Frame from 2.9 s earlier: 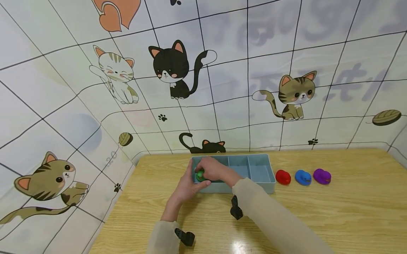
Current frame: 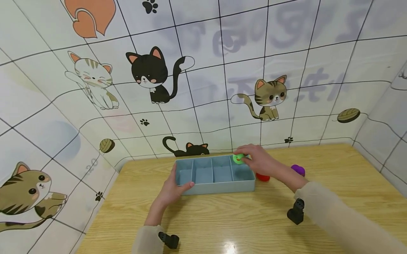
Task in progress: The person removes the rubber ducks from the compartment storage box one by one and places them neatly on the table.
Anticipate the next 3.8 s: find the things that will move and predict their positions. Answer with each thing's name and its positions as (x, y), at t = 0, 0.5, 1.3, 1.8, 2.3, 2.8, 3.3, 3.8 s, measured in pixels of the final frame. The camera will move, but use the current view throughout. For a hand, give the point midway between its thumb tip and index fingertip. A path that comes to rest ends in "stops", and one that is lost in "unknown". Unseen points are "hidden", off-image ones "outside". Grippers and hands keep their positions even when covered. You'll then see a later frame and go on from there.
green rubber duck: (238, 159) (252, 156) (281, 153) (296, 155) (308, 161) (313, 168) (313, 167) hidden
right hand: (241, 158) (254, 156) (284, 153) (299, 156) (312, 161) (317, 166) (318, 163) unknown

